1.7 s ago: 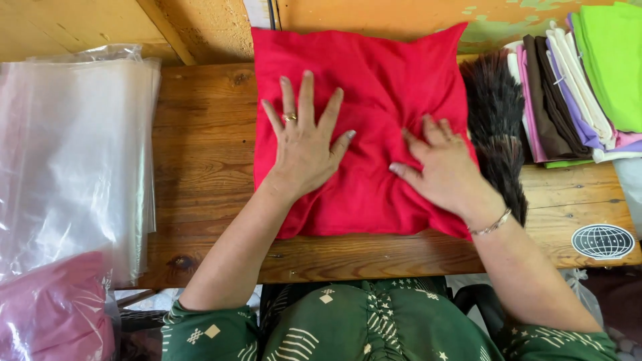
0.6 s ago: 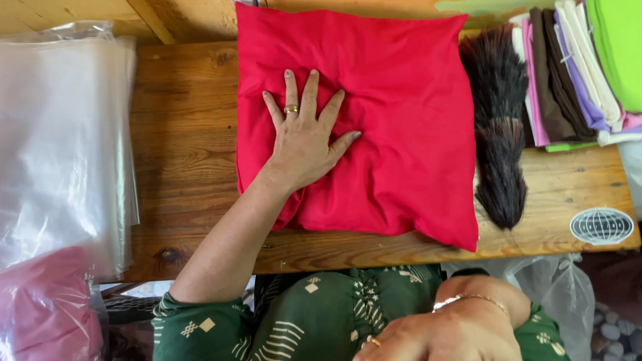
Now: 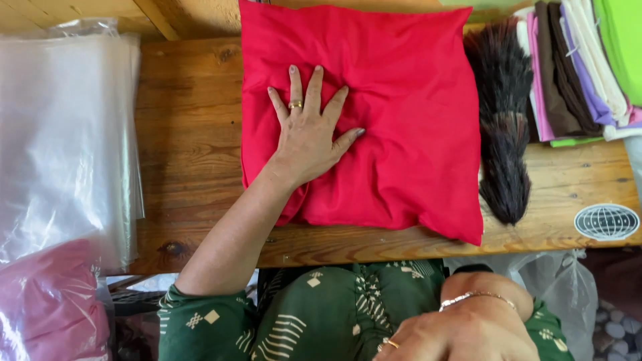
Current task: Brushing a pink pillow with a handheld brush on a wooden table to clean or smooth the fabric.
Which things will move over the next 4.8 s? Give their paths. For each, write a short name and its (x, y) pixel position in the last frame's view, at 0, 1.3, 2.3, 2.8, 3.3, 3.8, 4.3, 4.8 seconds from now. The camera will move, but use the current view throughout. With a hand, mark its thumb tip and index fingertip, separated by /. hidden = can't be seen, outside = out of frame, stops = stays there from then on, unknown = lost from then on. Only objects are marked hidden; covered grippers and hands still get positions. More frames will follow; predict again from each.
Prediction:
red-pink pillow: (361, 118) (361, 110) (368, 158) (377, 141) (381, 170) (381, 162) stops
black feather duster brush: (503, 122) (503, 121) (464, 81) (500, 102) (444, 66) (499, 116) (424, 133) (352, 170)
left hand: (361, 130)/(345, 88) (382, 179)/(379, 136) (371, 148)/(350, 99) (365, 148)/(337, 107) (364, 163)/(336, 136) (365, 187)/(355, 143) (362, 187)/(349, 143) (371, 191)/(356, 158)
right hand: (391, 291)/(381, 271) (505, 166)/(517, 141) (493, 124)/(489, 93) (493, 131)/(507, 118) (450, 109)/(474, 69) (524, 154)/(516, 135) (467, 156)/(449, 133) (398, 172)/(372, 166)

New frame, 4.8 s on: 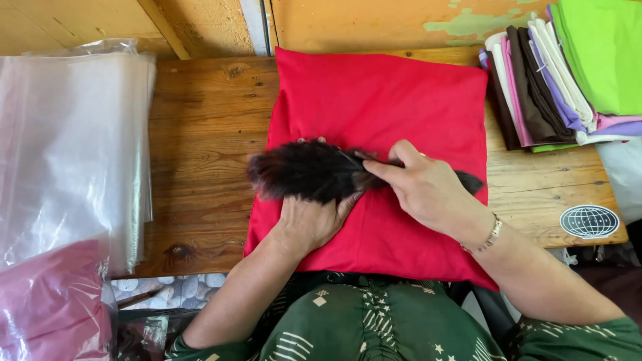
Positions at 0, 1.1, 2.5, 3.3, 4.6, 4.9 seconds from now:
red-pink pillow: (375, 165) (376, 167) (364, 177) (364, 180) (361, 169) (351, 170)
black feather duster brush: (351, 172) (440, 178) (408, 132) (428, 189) (427, 162) (408, 170)
left hand: (370, 190)/(355, 163) (347, 183)/(320, 133) (370, 194)/(346, 152) (310, 181)/(305, 156) (350, 161)/(328, 126) (314, 151)/(303, 146)
right hand: (394, 174)/(369, 168) (439, 224)/(474, 167) (449, 166)/(427, 136) (451, 224)/(451, 178) (444, 192)/(471, 154) (438, 193)/(435, 160)

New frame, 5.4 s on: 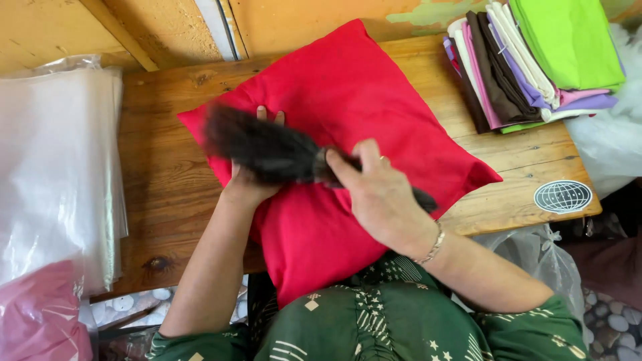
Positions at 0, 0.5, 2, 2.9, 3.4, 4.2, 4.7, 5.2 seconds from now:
red-pink pillow: (336, 160) (330, 147) (345, 148) (346, 141) (348, 150) (331, 157) (329, 118) (328, 130)
black feather duster brush: (311, 163) (467, 118) (460, 109) stops
left hand: (301, 160)/(289, 119) (297, 163)/(267, 144) (297, 137)/(291, 137) (263, 123)/(256, 109) (316, 147)/(309, 108) (298, 138)/(269, 102) (329, 152)/(293, 112) (325, 151)/(312, 115)
right hand: (354, 185)/(331, 159) (482, 141)/(478, 120) (325, 138)/(358, 100) (333, 145)/(333, 132) (323, 162)/(319, 108) (408, 134)/(442, 112) (406, 78)/(410, 44) (340, 151)/(345, 108)

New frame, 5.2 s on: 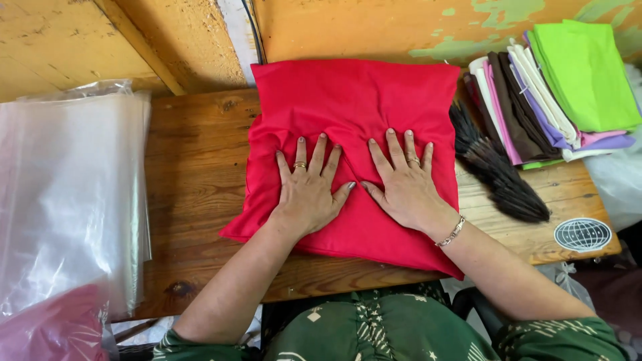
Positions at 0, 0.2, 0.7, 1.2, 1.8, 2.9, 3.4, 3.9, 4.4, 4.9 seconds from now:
red-pink pillow: (353, 162) (352, 162) (367, 192) (360, 190) (359, 184) (359, 191) (356, 186) (360, 194) (353, 202) (363, 191)
left hand: (350, 184)/(337, 147) (348, 189)/(338, 157) (353, 234)/(352, 196) (351, 193)/(347, 147) (340, 147)/(318, 122) (370, 180)/(359, 141) (367, 180)/(350, 124) (348, 169)/(343, 149) (357, 175)/(346, 121) (370, 175)/(358, 134)
right hand: (364, 183)/(370, 142) (364, 184)/(367, 142) (388, 194)/(385, 170) (369, 180)/(368, 144) (430, 104)/(446, 93) (391, 136)/(400, 121) (400, 138)/(411, 88) (394, 151)/(398, 124) (364, 180)/(359, 141) (404, 127)/(406, 90)

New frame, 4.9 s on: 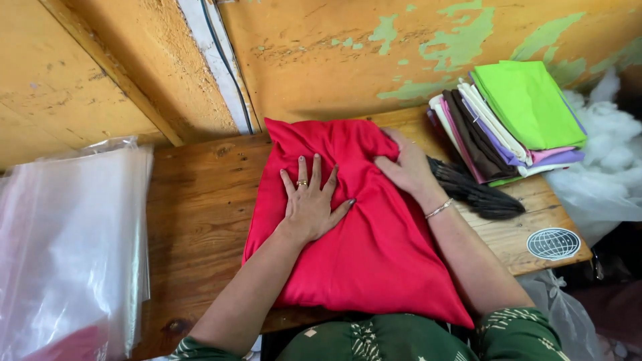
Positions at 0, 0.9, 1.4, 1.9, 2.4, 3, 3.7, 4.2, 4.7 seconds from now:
black feather duster brush: (451, 183) (451, 183) (451, 183) (451, 183) (451, 183) (451, 183) (451, 183) (430, 185) (404, 161)
left hand: (351, 203)/(338, 168) (345, 210)/(334, 171) (350, 199)/(318, 162) (346, 190)/(319, 154) (344, 198)/(324, 163) (345, 199)/(323, 167) (330, 193)/(325, 180) (370, 231)/(354, 186) (379, 246)/(378, 208)
right hand: (376, 159)/(375, 128) (351, 192)/(344, 171) (372, 167)/(376, 142) (378, 173)/(383, 155) (382, 167)/(400, 142) (381, 164)/(399, 141) (432, 131)/(444, 124) (445, 193)/(457, 166) (484, 169)/(483, 158)

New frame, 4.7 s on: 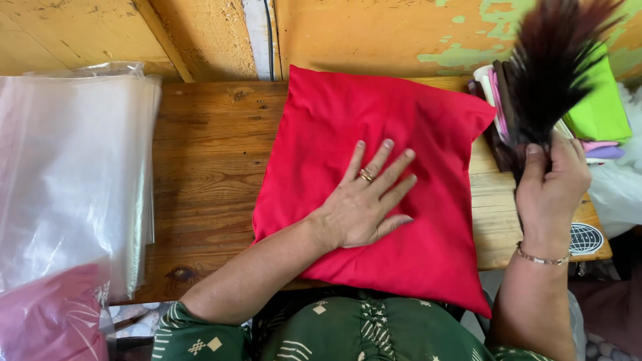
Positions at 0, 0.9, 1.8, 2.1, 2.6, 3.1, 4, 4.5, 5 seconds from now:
red-pink pillow: (373, 186) (381, 183) (373, 194) (374, 176) (387, 196) (382, 191) (382, 180) (367, 180) (376, 178)
black feather duster brush: (540, 115) (475, 137) (402, 223) (518, 161) (486, 141) (412, 158) (503, 108) (440, 140) (368, 165)
left hand: (412, 219)/(415, 178) (376, 173)/(342, 128) (369, 187)/(347, 140) (373, 191)/(349, 153) (388, 219)/(353, 188) (333, 171)/(319, 164) (336, 198)/(310, 196) (359, 176)/(344, 142) (375, 178)/(358, 149)
right hand: (537, 149)/(538, 136) (479, 142)/(477, 127) (396, 206)/(382, 195) (498, 151)/(497, 142) (475, 143)/(470, 138) (420, 173)/(407, 162) (457, 113)/(479, 89) (426, 150)/(415, 132) (369, 180)/(347, 165)

